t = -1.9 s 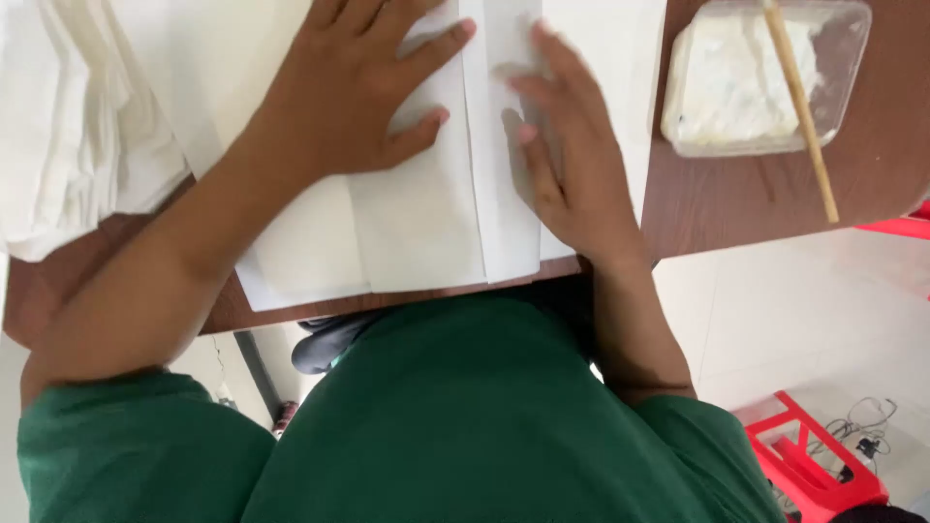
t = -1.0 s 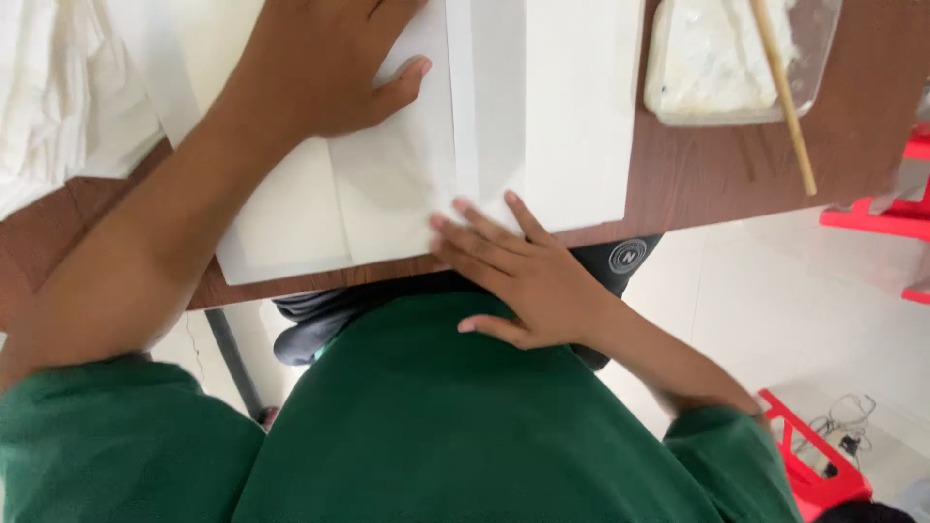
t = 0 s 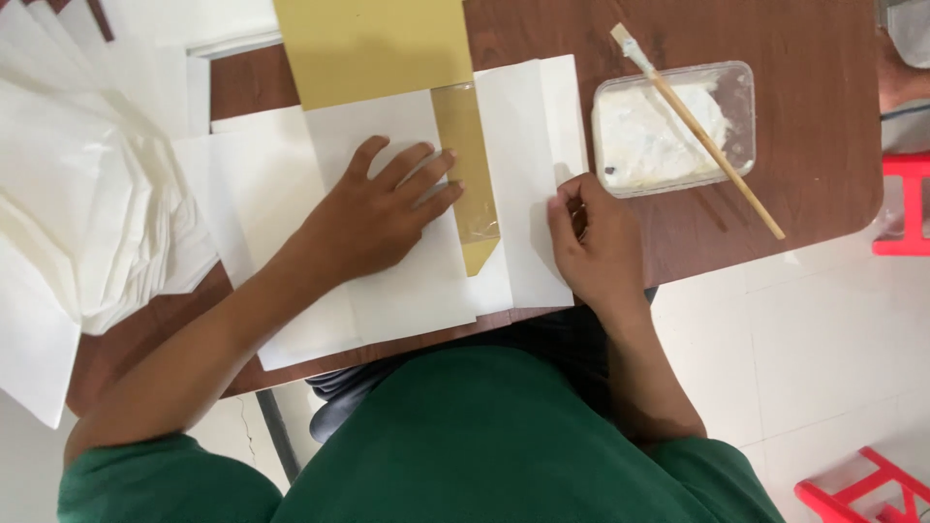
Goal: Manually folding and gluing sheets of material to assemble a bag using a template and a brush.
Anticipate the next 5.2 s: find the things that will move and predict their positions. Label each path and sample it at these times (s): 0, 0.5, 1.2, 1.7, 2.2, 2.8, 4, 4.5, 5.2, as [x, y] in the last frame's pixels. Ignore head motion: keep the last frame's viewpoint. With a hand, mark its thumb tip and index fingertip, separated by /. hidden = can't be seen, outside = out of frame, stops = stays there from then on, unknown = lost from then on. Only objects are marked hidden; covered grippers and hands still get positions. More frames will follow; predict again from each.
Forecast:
folded white paper sheet: [443, 200] [450, 210] [446, 208] [424, 212] [402, 212] stops
left hand: [417, 214]/[457, 190] [487, 229]/[483, 201] [484, 223]/[482, 200] [398, 231]/[388, 158] [402, 257]/[404, 169] [404, 265]/[406, 167] [419, 259]/[405, 163] [420, 256]/[414, 155] [424, 212]/[402, 156]
right hand: [557, 196]/[556, 210] [551, 188]/[555, 215] [548, 186]/[552, 214] [529, 191]/[538, 211] [452, 200]/[460, 215] [442, 200]/[458, 218] [478, 205]/[429, 187] [466, 279]/[433, 251] [458, 146]/[447, 112]

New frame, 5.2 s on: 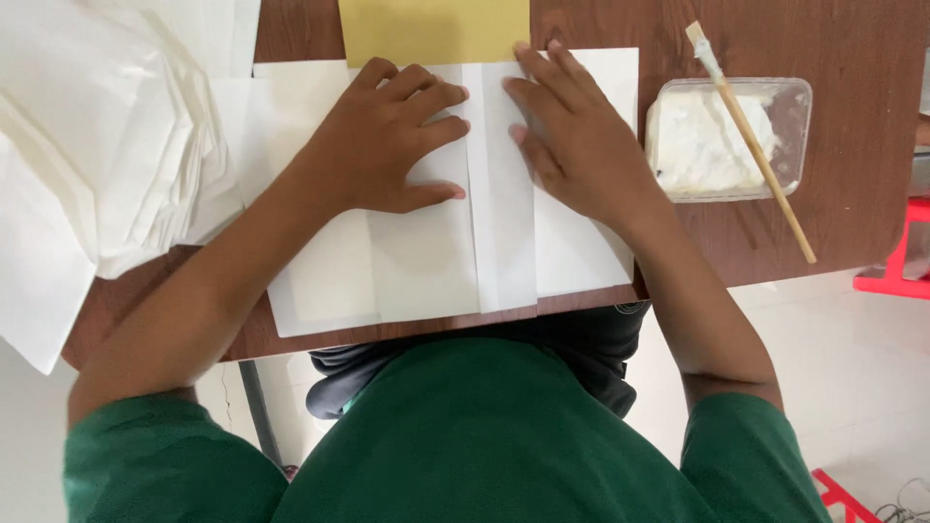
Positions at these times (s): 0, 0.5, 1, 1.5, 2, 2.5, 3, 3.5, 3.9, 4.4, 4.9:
folded white paper sheet: [448, 189] [449, 192] [450, 189] [457, 182] [456, 180] [445, 177] [437, 172] [454, 181] [466, 187] [462, 186] [464, 204]
wooden-handled glue brush: [751, 142] [751, 142] [751, 142] [751, 142] [751, 142] [751, 142] [751, 142] [751, 142] [751, 142] [766, 126] outside
left hand: [467, 191]/[453, 129] [467, 177]/[444, 106] [476, 172]/[457, 89] [433, 96]/[465, 82] unknown
right hand: [516, 126]/[509, 89] [514, 136]/[488, 90] [485, 158]/[468, 95] [479, 276]/[455, 209] [491, 324]/[476, 307] [402, 330]/[369, 269] [438, 258]/[422, 253] [545, 235]/[526, 198] [641, 203]/[626, 196] [772, 118]/[768, 114] outside

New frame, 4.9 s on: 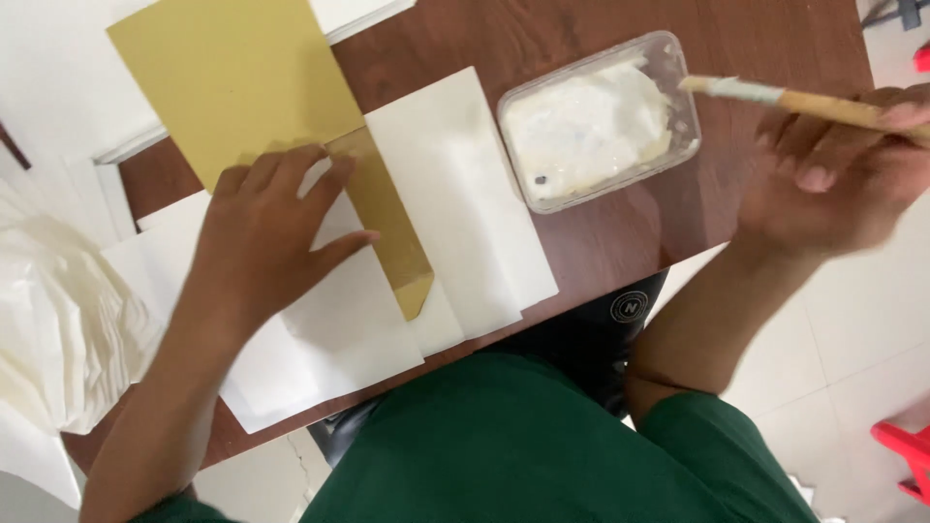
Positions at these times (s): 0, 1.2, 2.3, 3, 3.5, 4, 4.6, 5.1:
folded white paper sheet: [363, 269] [350, 250] stops
wooden-handled glue brush: [865, 116] [793, 126] [818, 67] [741, 110] [388, 80] [499, 285] [449, 141] [447, 155]
clear plastic glue tub: [599, 122] [621, 88] [612, 93] [593, 115] stops
left hand: [378, 235]/[350, 162] [595, 183]/[526, 87] [590, 200]/[517, 88] [327, 231]/[279, 176] [361, 296]/[298, 182] [351, 300]/[297, 178] stops
right hand: [915, 146]/[864, 147] [728, 103]/[692, 119] [772, 61]/[721, 82] [790, 102]/[755, 104] [357, 110]/[374, 125] [379, 248]/[413, 231] [372, 207]/[387, 215] [355, 171]/[358, 166]

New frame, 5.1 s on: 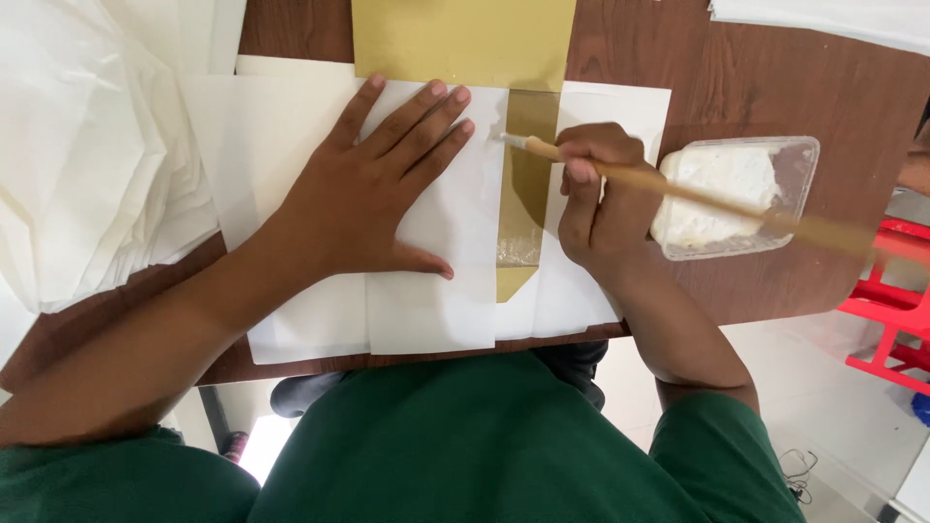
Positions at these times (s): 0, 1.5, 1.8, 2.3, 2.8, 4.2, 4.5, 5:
wooden-handled glue brush: [705, 200] [643, 269] [711, 176] [664, 251] [658, 277] [711, 127] [662, 301] [690, 205]
right hand: [585, 163]/[567, 152] [559, 187]/[553, 180] [599, 175]/[569, 172] [581, 161]/[568, 148] [557, 197]/[547, 184] [560, 207]/[544, 216] [549, 215]/[539, 208] [556, 229]/[553, 253]

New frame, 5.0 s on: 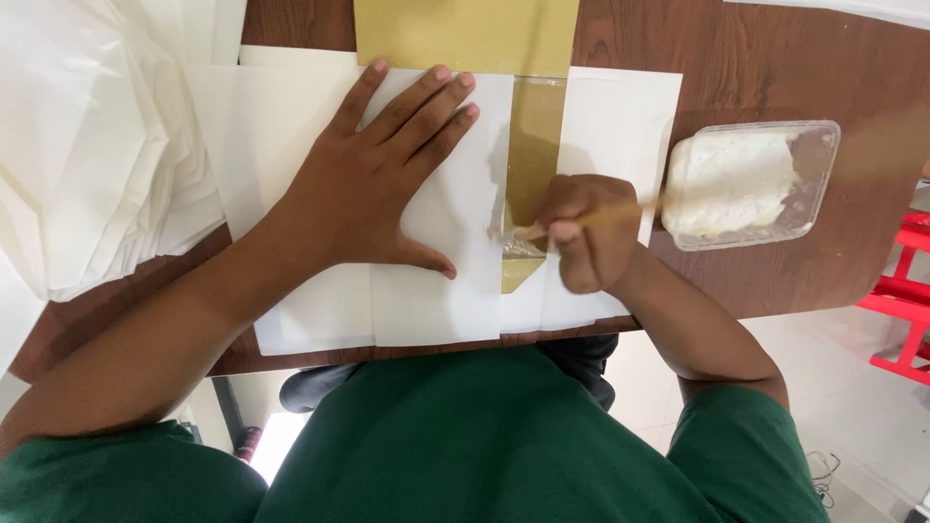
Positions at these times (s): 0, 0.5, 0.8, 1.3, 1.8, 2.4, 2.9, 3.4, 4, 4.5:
wooden-handled glue brush: [697, 189] [703, 333] [702, 221] [702, 192] [622, 139] [689, 205] [611, 191] [688, 363] [658, 373] [660, 387]
left hand: [458, 278]/[473, 106] [458, 279]/[472, 107] [458, 281]/[471, 107] [459, 283]/[473, 108] [462, 287]/[474, 108] [462, 289]/[475, 119] [456, 282]/[475, 121] [476, 286]/[473, 119] [472, 294]/[476, 114] [472, 295]/[476, 115]
right hand: [559, 216]/[557, 242] [572, 240]/[569, 236] [544, 232]/[546, 239] [555, 206]/[560, 226] [542, 213]/[532, 227] [543, 240]/[550, 254] [546, 232]/[541, 242] [572, 313]/[568, 304] [565, 308]/[549, 282] [558, 321]/[538, 296]

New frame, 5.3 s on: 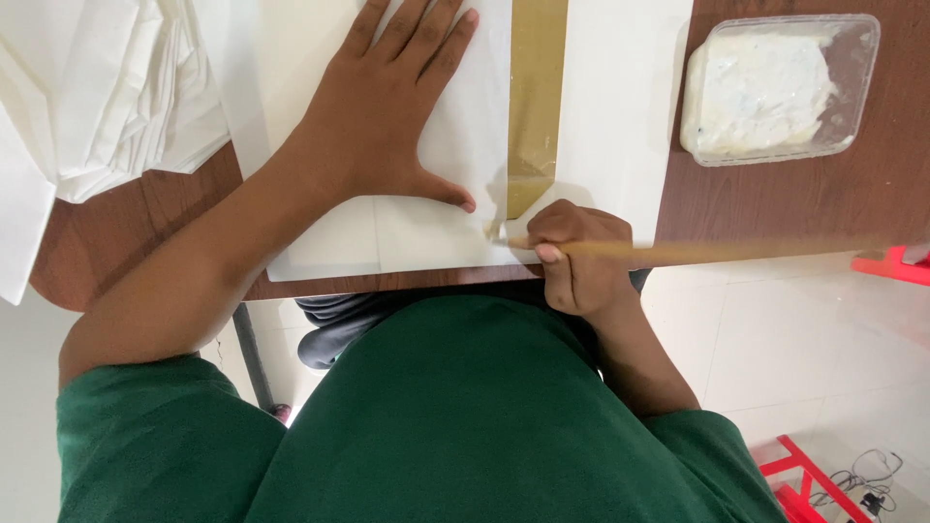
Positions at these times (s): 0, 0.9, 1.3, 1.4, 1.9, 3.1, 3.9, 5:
wooden-handled glue brush: [697, 251] [636, 351] [649, 332] [659, 338] [665, 331] outside [909, 251] [910, 243]
left hand: [473, 210]/[470, 12] [475, 212]/[474, 12] [475, 211]/[474, 9] [474, 211]/[472, 12] [476, 208]/[473, 11] [708, 174]/outside [753, 161]/[759, 38] [741, 169]/[753, 31]
right hand: [548, 239]/[536, 237] [546, 277]/[537, 266] [548, 254]/[544, 253] [546, 266]/[549, 267] [550, 268]/[563, 277] outside/[918, 142] [850, 200]/[804, 187] [852, 172]/[814, 167]

